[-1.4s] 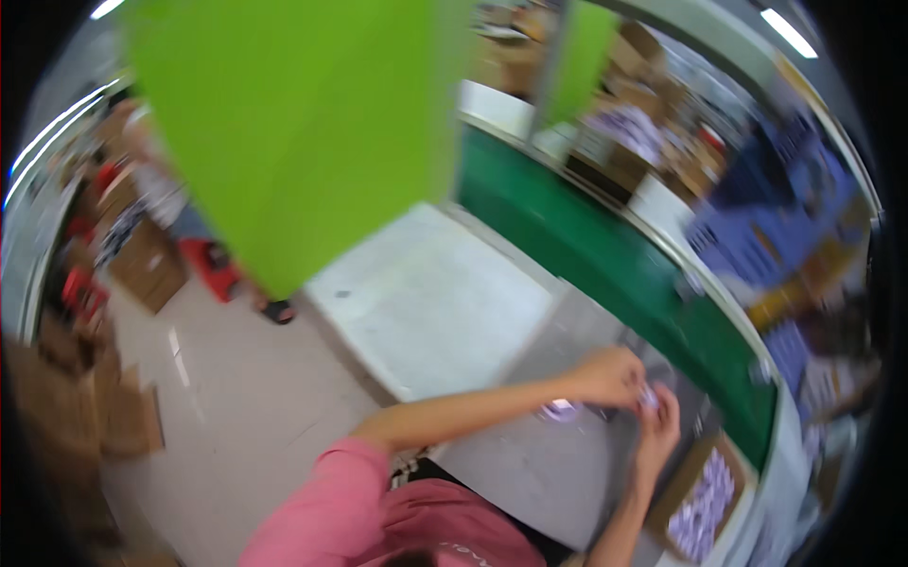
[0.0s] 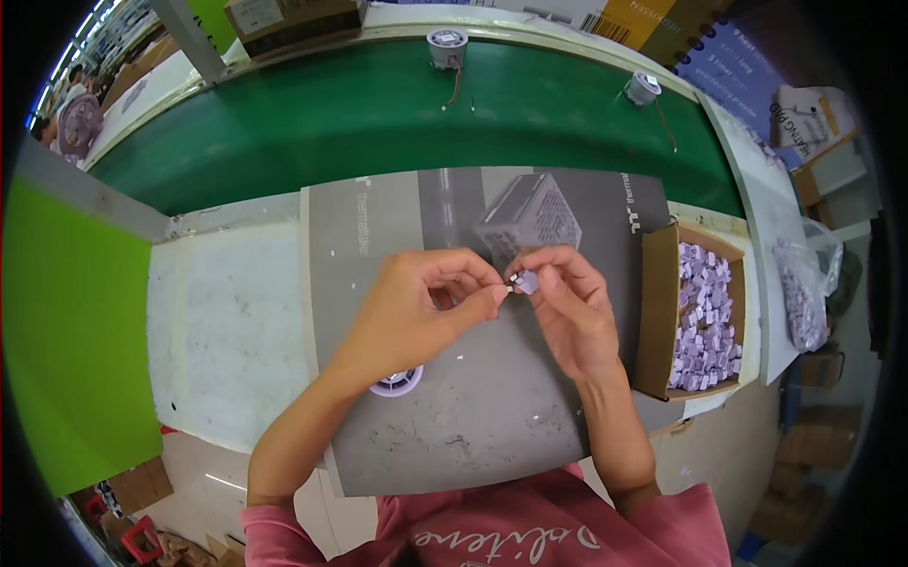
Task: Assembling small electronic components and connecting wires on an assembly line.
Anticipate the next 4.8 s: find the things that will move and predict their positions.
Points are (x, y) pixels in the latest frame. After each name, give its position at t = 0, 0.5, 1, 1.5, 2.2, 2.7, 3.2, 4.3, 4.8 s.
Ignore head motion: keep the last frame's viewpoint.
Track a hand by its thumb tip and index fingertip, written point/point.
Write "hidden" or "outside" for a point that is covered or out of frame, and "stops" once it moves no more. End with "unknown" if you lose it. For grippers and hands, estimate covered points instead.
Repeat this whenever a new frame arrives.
small lilac plastic switch module: (526, 282) (518, 285) (519, 292) (515, 291) (502, 293) (507, 299) (494, 294) (462, 328) (462, 328)
red and black connector wire: (502, 288) (505, 297) (500, 301) (499, 307) (434, 327) (458, 321) (477, 316) (425, 373) (425, 373)
left hand: (497, 294)/(492, 291) (498, 304)/(498, 305) (501, 306)/(500, 307) (494, 309)/(492, 310) (487, 307)/(488, 316) (495, 298)/(480, 292) (468, 308)/(453, 297) unknown
right hand: (543, 272)/(525, 243) (516, 301)/(514, 266) (515, 308)/(522, 267) (515, 308)/(513, 272) (511, 309)/(504, 290) (512, 311)/(502, 283) (500, 309)/(492, 285) unknown

